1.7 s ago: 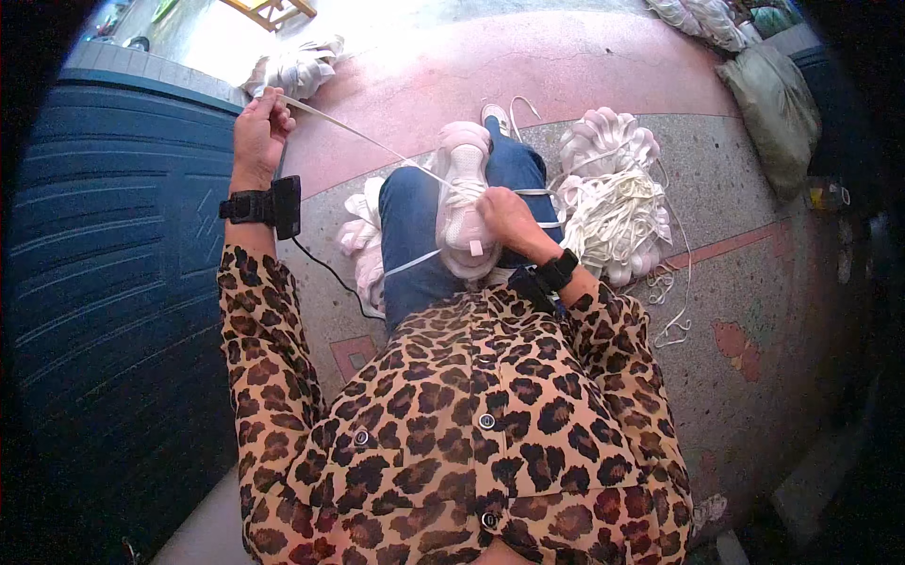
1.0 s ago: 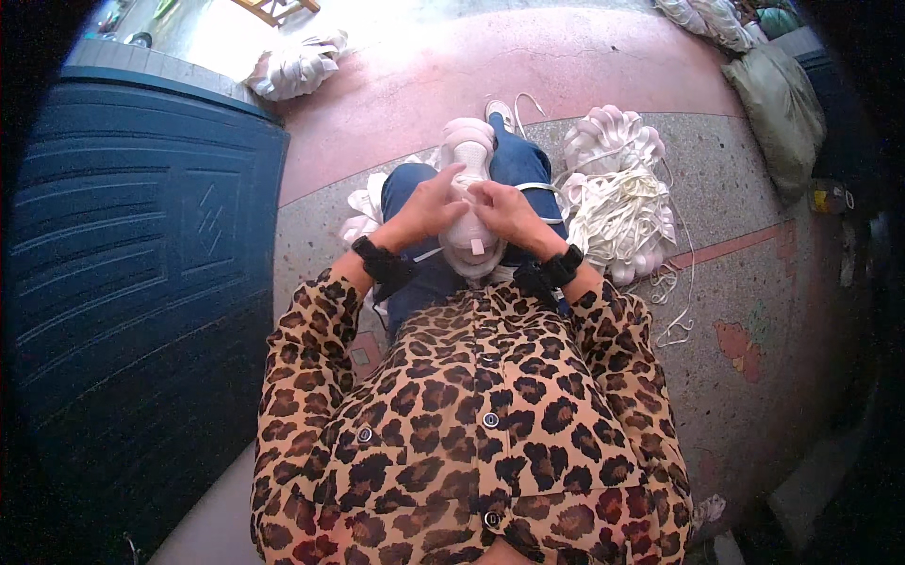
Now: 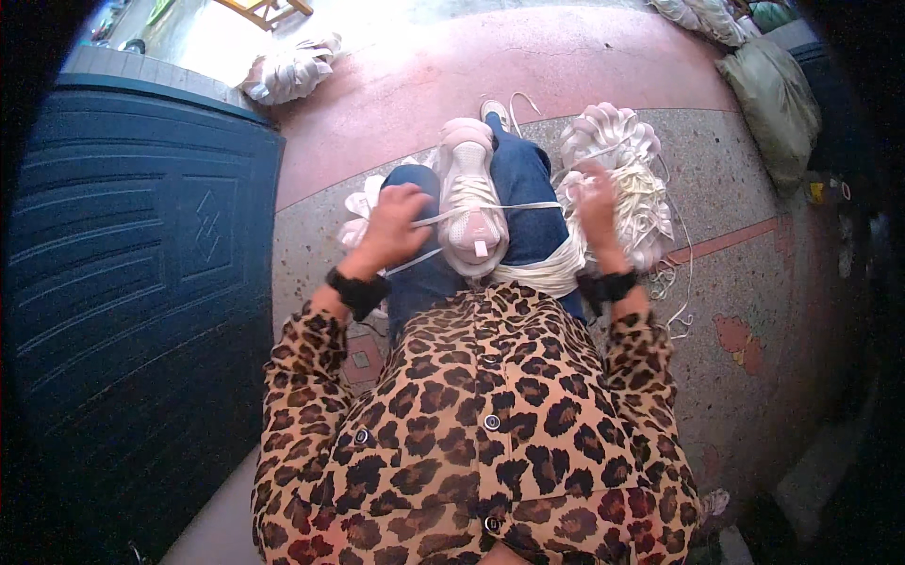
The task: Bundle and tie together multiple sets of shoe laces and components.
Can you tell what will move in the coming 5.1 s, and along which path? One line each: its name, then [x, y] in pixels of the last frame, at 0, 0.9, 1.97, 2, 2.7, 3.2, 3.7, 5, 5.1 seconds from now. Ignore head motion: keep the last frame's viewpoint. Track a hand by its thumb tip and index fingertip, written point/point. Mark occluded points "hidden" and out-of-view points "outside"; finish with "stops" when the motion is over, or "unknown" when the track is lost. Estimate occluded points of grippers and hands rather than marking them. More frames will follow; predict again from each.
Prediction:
left hand: [424, 228]/[427, 203] [374, 209]/[367, 198] [439, 214]/[434, 219] [439, 213]/[434, 218] [443, 214]/[440, 217] [444, 226]/[434, 208] [439, 226]/[439, 216] [437, 207]/[433, 213] [431, 208]/[430, 210]
right hand: [580, 187]/[584, 166] [572, 183]/[570, 186] [523, 240]/[519, 232] [523, 240]/[519, 233] [508, 218]/[509, 218] [499, 223]/[501, 218] [511, 218]/[511, 212] [457, 221]/[459, 219] [453, 220]/[454, 217]

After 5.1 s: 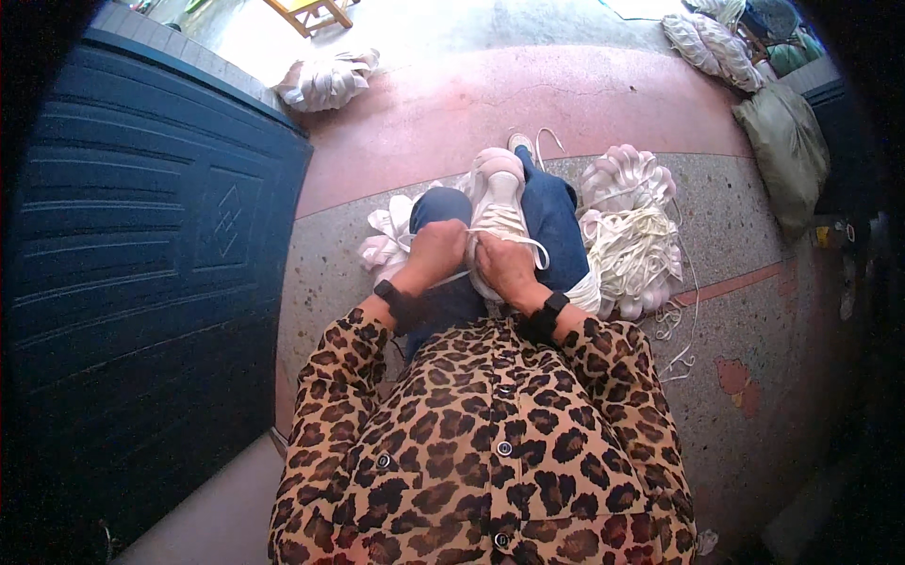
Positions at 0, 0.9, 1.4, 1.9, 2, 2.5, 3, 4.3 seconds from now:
single white shoelace: [499, 230] [495, 227] [525, 232] [539, 221] [533, 220] [501, 228] stops
left hand: [463, 233]/[461, 234] [451, 228]/[453, 216] [469, 226]/[469, 218] [537, 275]/[543, 270] [506, 249]/[505, 256] [419, 220]/[419, 208] [444, 226]/[431, 241] [393, 183]/[403, 182]
right hand: [483, 247]/[484, 244] [496, 246]/[501, 245] [670, 226]/[675, 256] [625, 160]/[618, 198] [652, 187]/[638, 205] [557, 242]/[553, 234] [581, 227]/[580, 221] [544, 256]/[544, 257]

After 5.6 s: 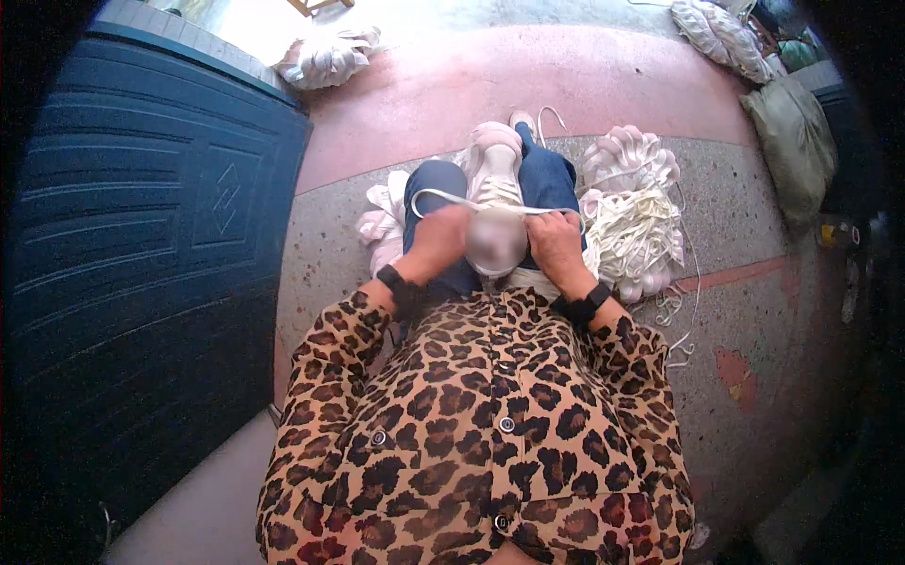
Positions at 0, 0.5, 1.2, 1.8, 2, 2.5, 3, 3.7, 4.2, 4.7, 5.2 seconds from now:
stack of pink shoe uppers: [495, 201] [491, 195] [506, 197] [493, 202] [493, 202] [483, 197] [448, 194] [223, 296] [277, 560] hidden hidden
single white shoelace: [495, 206] [493, 204] [491, 201] [493, 199] [493, 199] [487, 208] [447, 188] hidden hidden hidden hidden
left hand: [466, 226]/[464, 227] [457, 229]/[450, 228] [474, 223]/[473, 224] [491, 167]/[493, 173] [448, 168]/[448, 168] [465, 256]/[455, 243] [403, 205]/[401, 200] [209, 316]/[193, 314] outside [159, 527]/[143, 518] [131, 340]/[113, 332]
right hand: [530, 230]/[531, 230] [521, 233]/[520, 222] [511, 233]/[514, 228] [504, 172]/[503, 168] [554, 169]/[556, 158] [530, 194]/[518, 200] [489, 172]/[482, 182] [421, 82]/[413, 76] [427, 86]/[415, 84] [604, 100]/[591, 86] [638, 172]/[634, 167]

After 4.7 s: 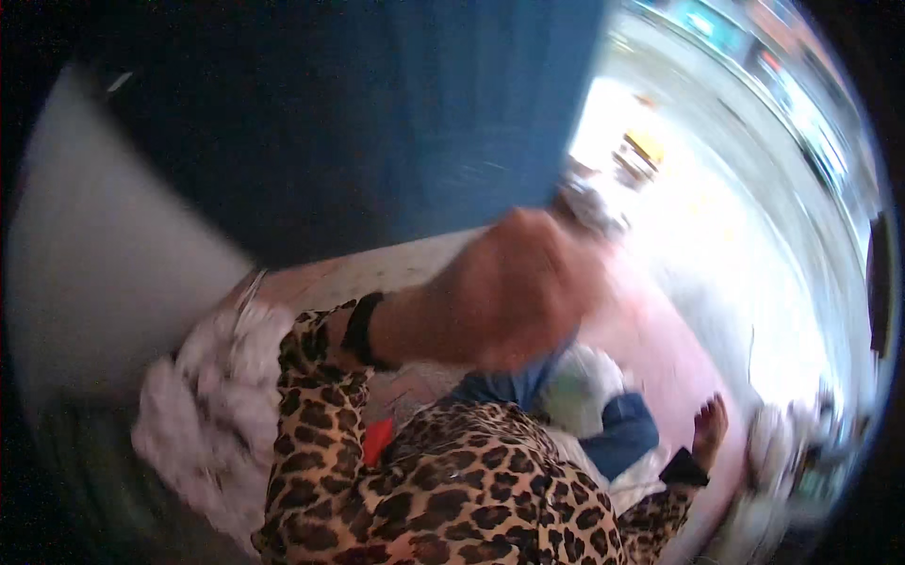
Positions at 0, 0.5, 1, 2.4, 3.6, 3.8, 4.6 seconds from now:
bundle of cream shoelaces: [622, 480] [622, 480] [622, 480] [622, 480] [622, 480] [633, 474] [708, 442]
left hand: [579, 324]/[591, 304] [695, 302]/[702, 293] [559, 253]/[560, 254] [594, 284]/[593, 285] [622, 335]/[625, 333] [623, 347]/[628, 344] [671, 447]/[662, 443]
right hand: [717, 405]/[717, 394] [687, 452]/[686, 449] [669, 359]/[665, 364] [669, 448]/[663, 451] [619, 479]/[611, 490] [596, 491]/[575, 484] [706, 462]/[706, 457]

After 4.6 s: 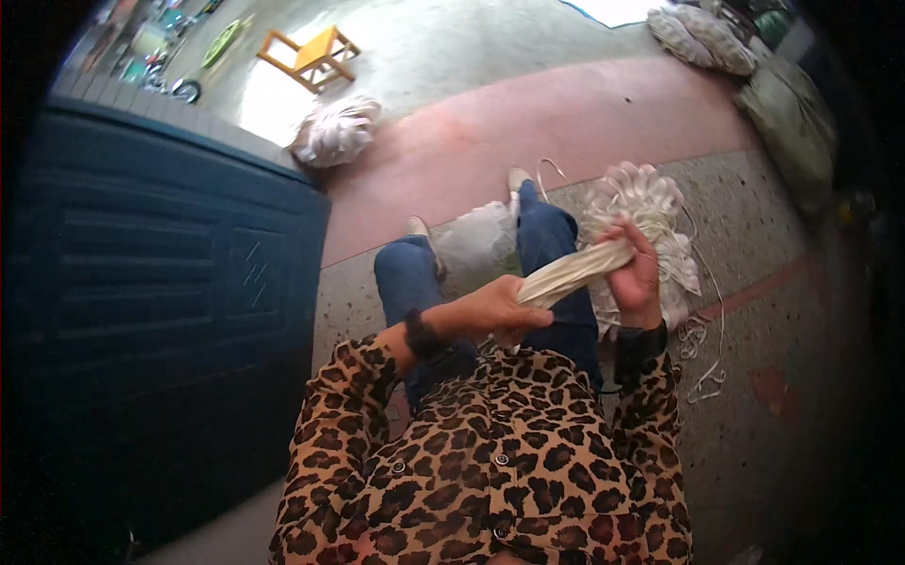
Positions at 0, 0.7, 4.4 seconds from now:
bundle of cream shoelaces: [573, 273] [727, 407] [417, 312]
left hand: [546, 324]/[542, 320] [512, 335]/[522, 323] [170, 229]/[176, 225]
right hand: [652, 219]/[643, 216] [844, 358]/[843, 341] [820, 296]/[814, 298]

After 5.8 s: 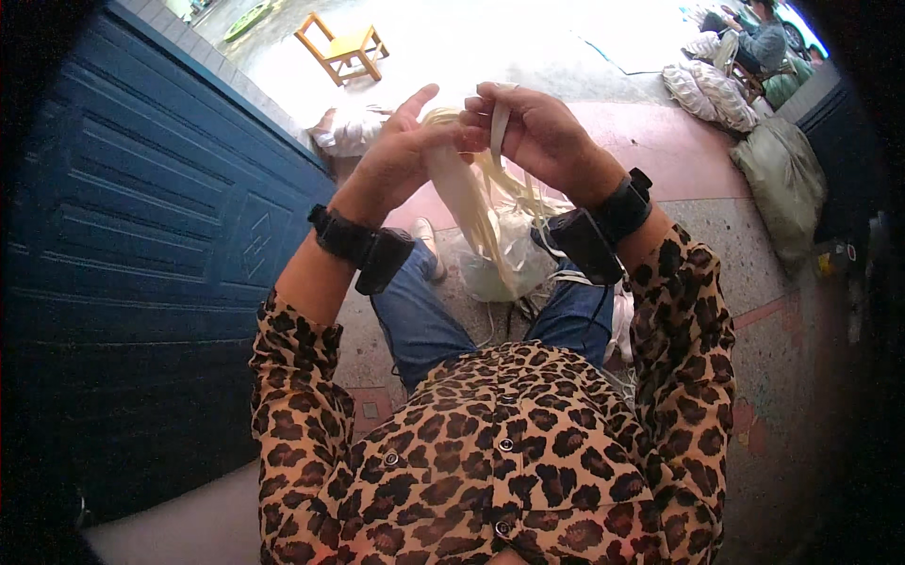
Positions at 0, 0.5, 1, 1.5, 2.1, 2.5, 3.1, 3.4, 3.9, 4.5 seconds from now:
bundle of cream shoelaces: [460, 169] [468, 166] [470, 166] [479, 169] [620, 165] [703, 257] [608, 372] [596, 370] [589, 358] [589, 358]
left hand: [458, 128]/[434, 96] [462, 124]/[440, 96] [476, 124]/[452, 100] [489, 151]/[477, 97] [369, 204]/[345, 81] [553, 254]/[572, 160] [561, 332]/[566, 326] [595, 349]/[604, 343] [599, 346]/[612, 337] [596, 244]/[596, 230]
right hand: [494, 88]/[471, 98] [493, 121]/[474, 112] [492, 111]/[479, 102] [525, 183]/[532, 140] [776, 156]/[770, 138] [836, 292]/[839, 277] [653, 418]/[654, 416] [624, 433]/[627, 428] [608, 239]/[609, 250] [621, 231]/[617, 230]

